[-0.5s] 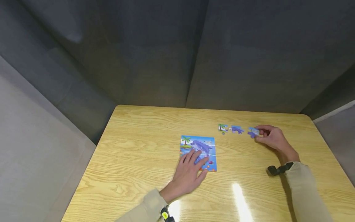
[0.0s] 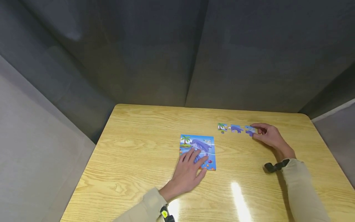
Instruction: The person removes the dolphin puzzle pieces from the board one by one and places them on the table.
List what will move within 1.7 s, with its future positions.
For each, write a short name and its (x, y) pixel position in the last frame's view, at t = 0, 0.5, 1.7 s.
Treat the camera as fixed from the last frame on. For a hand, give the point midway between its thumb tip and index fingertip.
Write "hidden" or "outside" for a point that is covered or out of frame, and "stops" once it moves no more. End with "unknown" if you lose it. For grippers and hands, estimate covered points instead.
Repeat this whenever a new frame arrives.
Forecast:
right hand: (255, 131) (255, 130) (222, 140)

